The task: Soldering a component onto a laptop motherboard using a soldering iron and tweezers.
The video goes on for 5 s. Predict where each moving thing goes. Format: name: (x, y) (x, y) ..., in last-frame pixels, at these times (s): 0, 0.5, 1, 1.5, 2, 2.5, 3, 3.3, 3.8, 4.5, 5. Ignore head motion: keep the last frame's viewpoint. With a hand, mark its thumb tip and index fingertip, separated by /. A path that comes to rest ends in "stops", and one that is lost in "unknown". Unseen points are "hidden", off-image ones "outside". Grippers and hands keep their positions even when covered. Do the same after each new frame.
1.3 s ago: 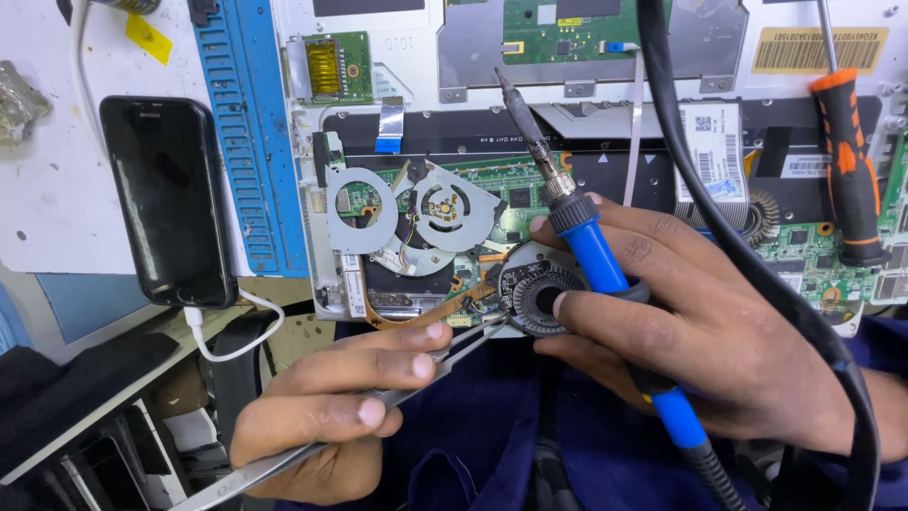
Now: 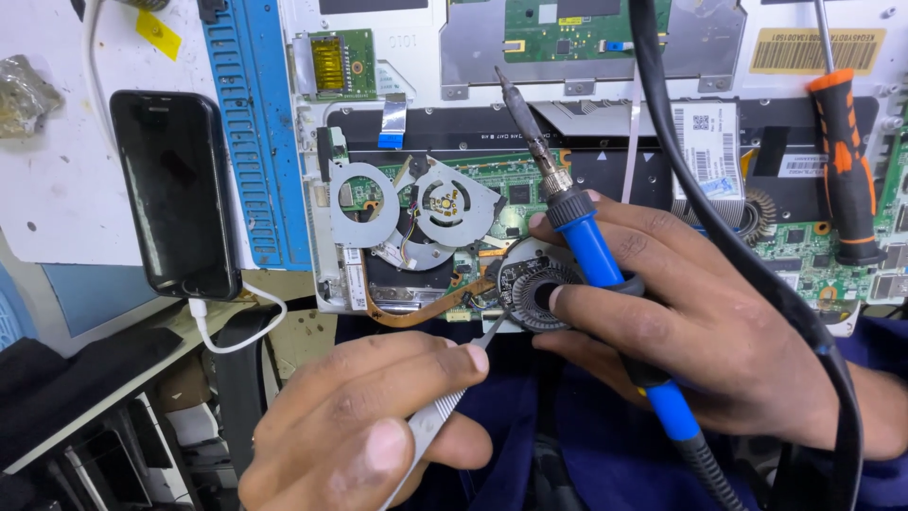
metal tweezers: (423, 426) (470, 395) (497, 371) (495, 388) (502, 403) (511, 399) (519, 399) (524, 392) (523, 393) (490, 440) (435, 425)
left hand: (467, 411)/(416, 424) (502, 383)/(477, 416) (484, 391)/(507, 387) (534, 406)/(544, 402) (558, 389)/(580, 390) (575, 381)/(609, 368) (593, 378)/(623, 363) (595, 374)/(624, 354) (588, 385)/(620, 358) (561, 372)/(542, 380) (503, 425)/(464, 402)
right hand: (545, 349)/(554, 302) (552, 346)/(560, 301) (555, 349)/(558, 302) (559, 351)/(563, 303) (562, 358)/(567, 306) (585, 355)/(565, 306) (594, 360)/(566, 307) (601, 372)/(565, 305) (600, 373)/(566, 308) (555, 354)/(562, 307) (559, 352)/(557, 305)

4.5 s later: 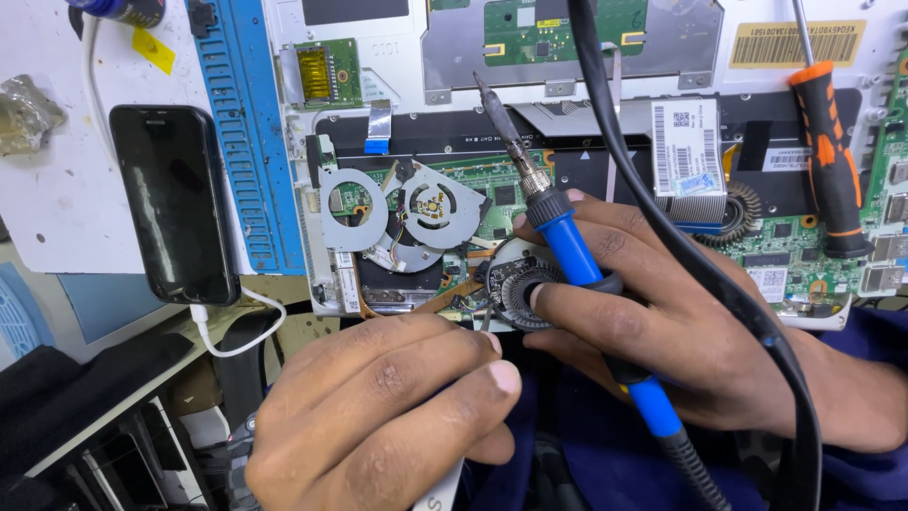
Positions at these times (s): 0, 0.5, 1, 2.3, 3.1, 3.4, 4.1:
blue soldering iron: (572, 253) (572, 250) (570, 252) (596, 309) (581, 306) stops
metal tweezers: (457, 433) (404, 420) (395, 422) (378, 395) (385, 387) stops
small laptop cooling fan with dark blades: (529, 290) (527, 287) (525, 289) (500, 346) (501, 335) stops
left hand: (530, 367)/(506, 374) (472, 419)/(432, 397) (467, 409)/(421, 401) (456, 376)/(456, 348) (466, 364)/(459, 348) (464, 359)/(456, 344) (459, 361)/(457, 345)
right hand: (535, 350)/(539, 303) (539, 347)/(535, 301) (536, 348)/(535, 299) (510, 417)/(546, 370) (502, 402)/(538, 361) (500, 401)/(541, 364) (499, 401)/(534, 356)

